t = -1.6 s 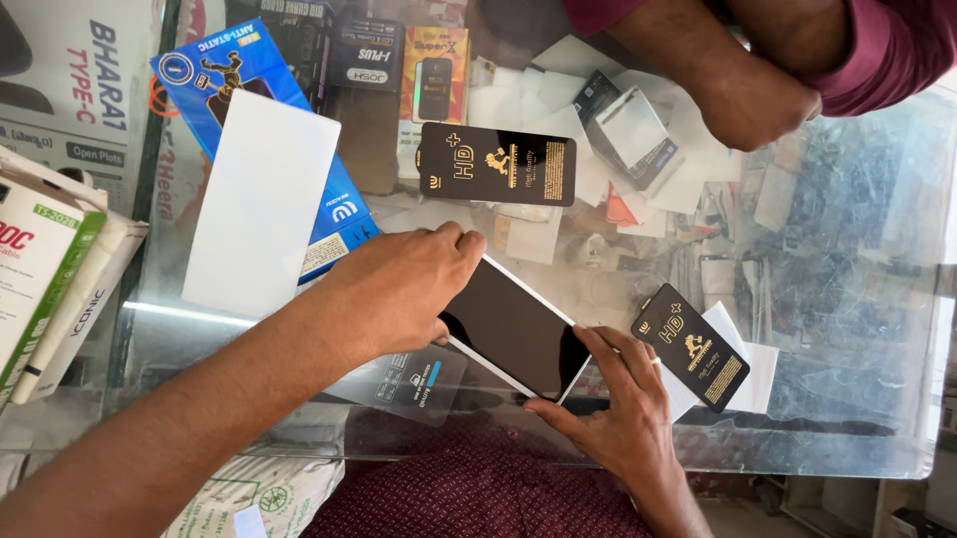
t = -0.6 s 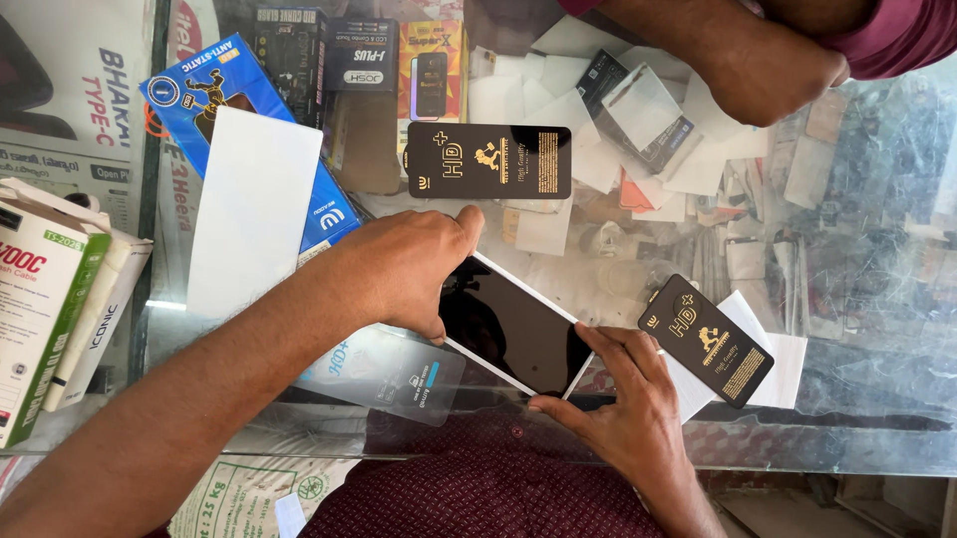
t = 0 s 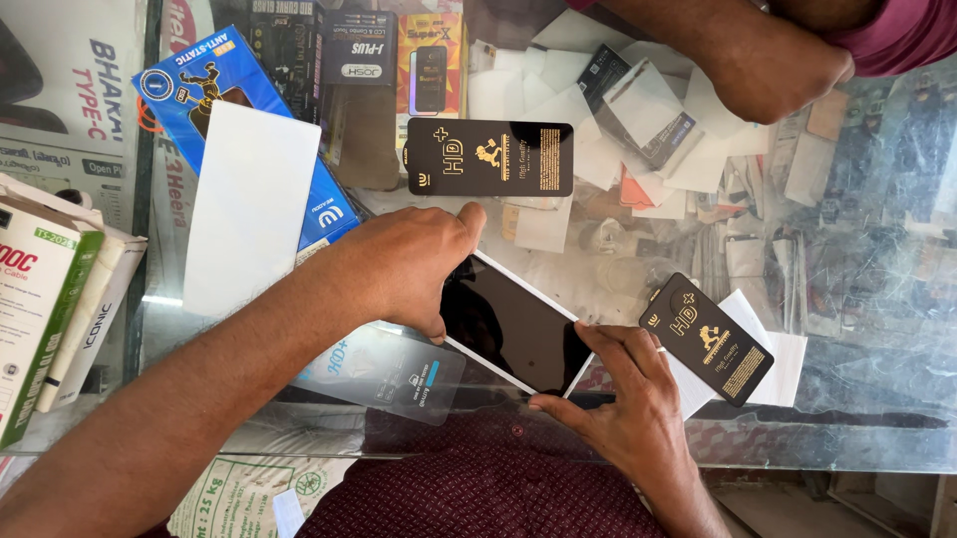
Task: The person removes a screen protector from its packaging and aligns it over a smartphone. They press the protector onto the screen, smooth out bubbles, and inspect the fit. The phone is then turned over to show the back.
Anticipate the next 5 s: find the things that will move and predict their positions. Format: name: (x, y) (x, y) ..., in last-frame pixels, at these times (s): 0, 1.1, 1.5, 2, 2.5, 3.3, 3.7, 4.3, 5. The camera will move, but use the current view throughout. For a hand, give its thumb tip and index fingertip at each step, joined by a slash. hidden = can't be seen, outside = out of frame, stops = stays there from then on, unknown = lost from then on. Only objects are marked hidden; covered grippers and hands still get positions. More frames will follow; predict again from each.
left hand: (423, 343)/(465, 206) (423, 343)/(465, 209) (424, 343)/(466, 209) (429, 333)/(465, 234) stops
right hand: (533, 406)/(584, 328) (533, 407)/(582, 330) (534, 406)/(580, 330) (532, 413)/(555, 321) stops

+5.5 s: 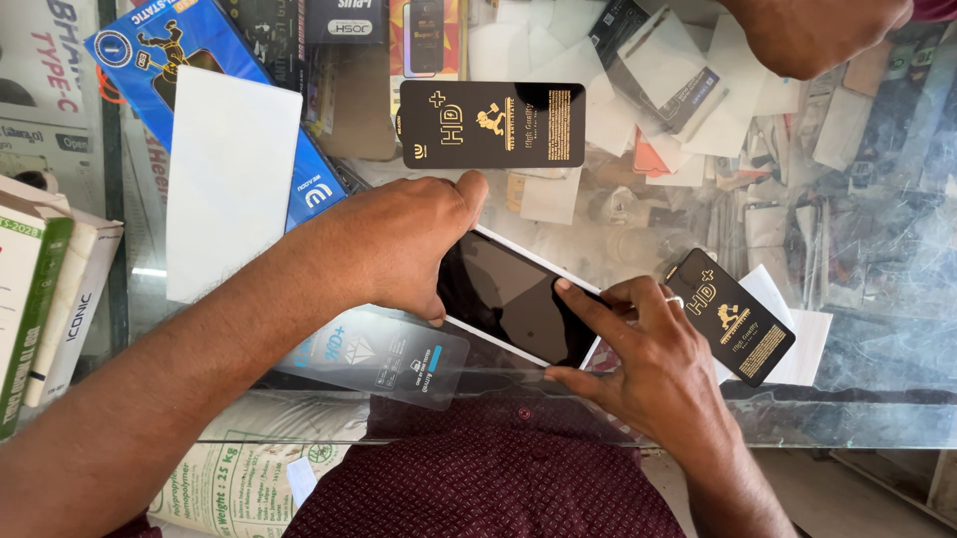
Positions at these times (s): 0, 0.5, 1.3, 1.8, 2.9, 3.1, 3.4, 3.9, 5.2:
left hand: (422, 318)/(456, 193) (425, 325)/(455, 230) (439, 320)/(472, 233) (439, 329)/(473, 226) (440, 328)/(469, 228) (441, 329)/(468, 229) (442, 328)/(468, 230) (440, 327)/(466, 233) (444, 321)/(476, 228)
right hand: (546, 389)/(564, 294) (552, 385)/(560, 290) (557, 379)/(583, 276) (556, 376)/(589, 279) (559, 375)/(590, 281) (559, 376)/(590, 281) (558, 376)/(590, 280) (557, 379)/(592, 283) (522, 358)/(548, 254)

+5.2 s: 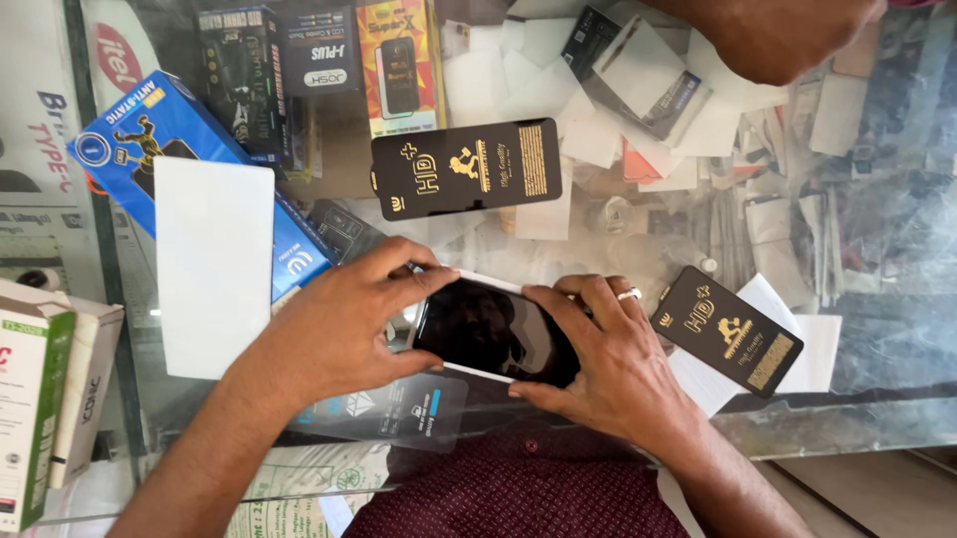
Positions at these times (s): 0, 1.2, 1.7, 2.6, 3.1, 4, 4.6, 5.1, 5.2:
clear screen protector with black border: (498, 330) (502, 337) (505, 333) (528, 334) (526, 331) (509, 319) (494, 323) stops
smartphone: (498, 330) (504, 324) (508, 320) (532, 322) (530, 321) (506, 322) (496, 323) stops
left hand: (434, 370)/(458, 272) (445, 369)/(452, 276) (447, 364)/(457, 275) (460, 358)/(467, 271) (454, 358)/(464, 271) (430, 352)/(448, 251) stops
right hand: (519, 395)/(534, 289) (525, 398)/(545, 308) (525, 398)/(527, 306) (558, 396)/(578, 312) (539, 397)/(544, 296) (576, 393)/(594, 292) (556, 382)/(576, 297) stops

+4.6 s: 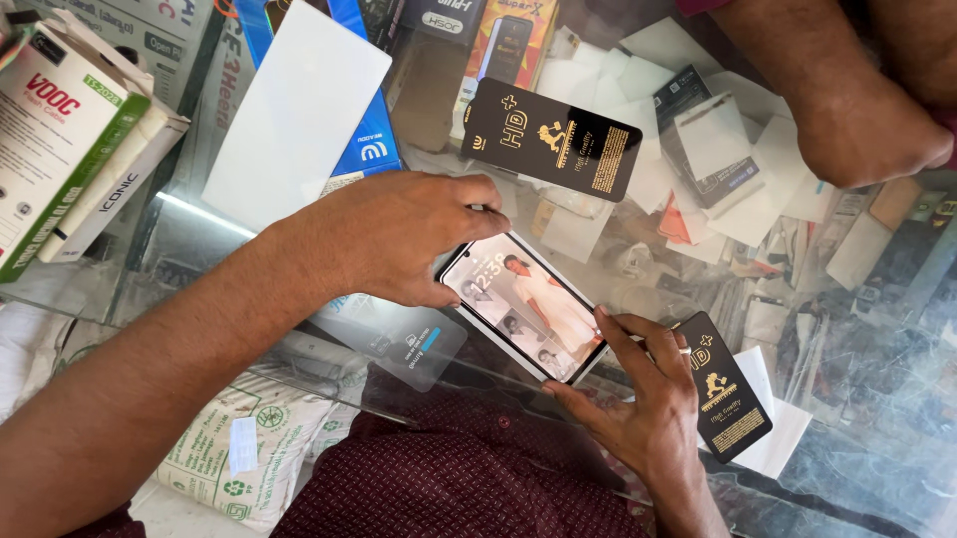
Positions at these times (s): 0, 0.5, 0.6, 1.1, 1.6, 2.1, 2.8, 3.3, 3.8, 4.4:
right hand: (552, 388)/(604, 314) (554, 387)/(605, 314) (554, 386)/(605, 313) (554, 387)/(607, 313) (553, 389)/(609, 312) (555, 387)/(610, 315) (561, 384)/(616, 313) (567, 383)/(624, 316) (571, 385)/(625, 318) (572, 390)/(626, 325)

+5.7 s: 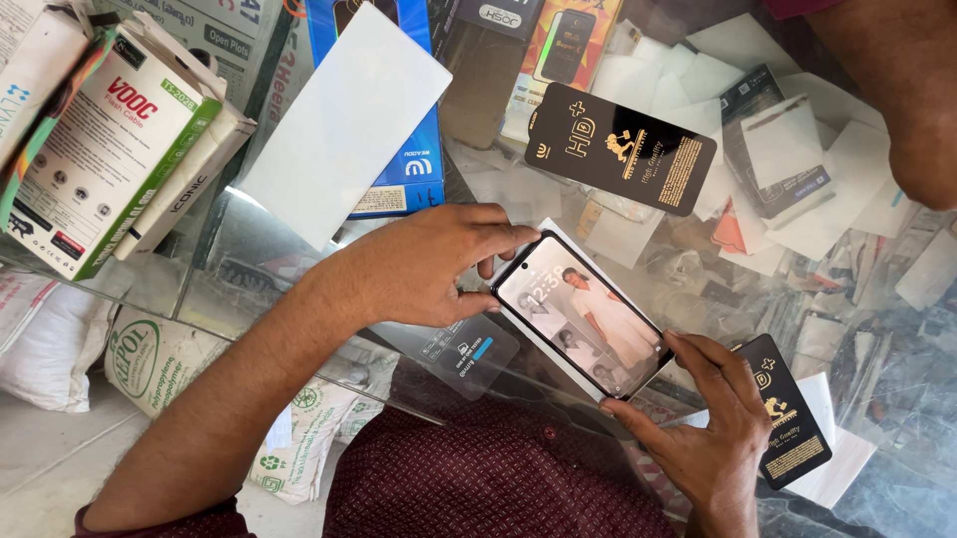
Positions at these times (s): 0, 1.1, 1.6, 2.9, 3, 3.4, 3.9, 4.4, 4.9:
left hand: (488, 312)/(534, 231) (524, 286)/(532, 242) (509, 330)/(534, 238) (495, 317)/(541, 234) (494, 317)/(541, 237) (490, 315)/(539, 240) (500, 307)/(537, 240) (500, 301)/(534, 242) (498, 296)/(528, 241)
right hand: (607, 408)/(671, 342) (606, 413)/(663, 353) (602, 411)/(658, 353) (612, 410)/(668, 347) (612, 409)/(669, 345) (610, 410)/(669, 347) (609, 409)/(669, 344) (597, 408)/(660, 341) (588, 413)/(650, 341)

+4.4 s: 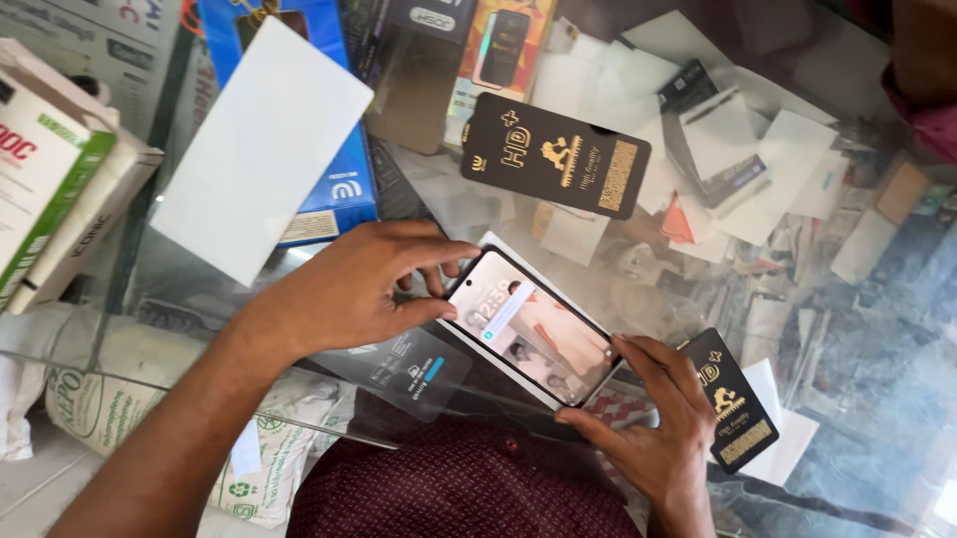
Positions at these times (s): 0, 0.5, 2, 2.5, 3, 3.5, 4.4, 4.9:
clear screen protector with black border: (532, 329) (526, 323) (516, 340) (520, 339) (523, 340) (516, 346) (511, 343) (521, 335)
right hand: (561, 412)/(620, 340) (553, 418)/(611, 339) (536, 422)/(575, 363) (541, 420)/(582, 358) (548, 422)/(587, 359) (535, 427)/(576, 365) (531, 426)/(575, 362) (548, 410)/(594, 348)

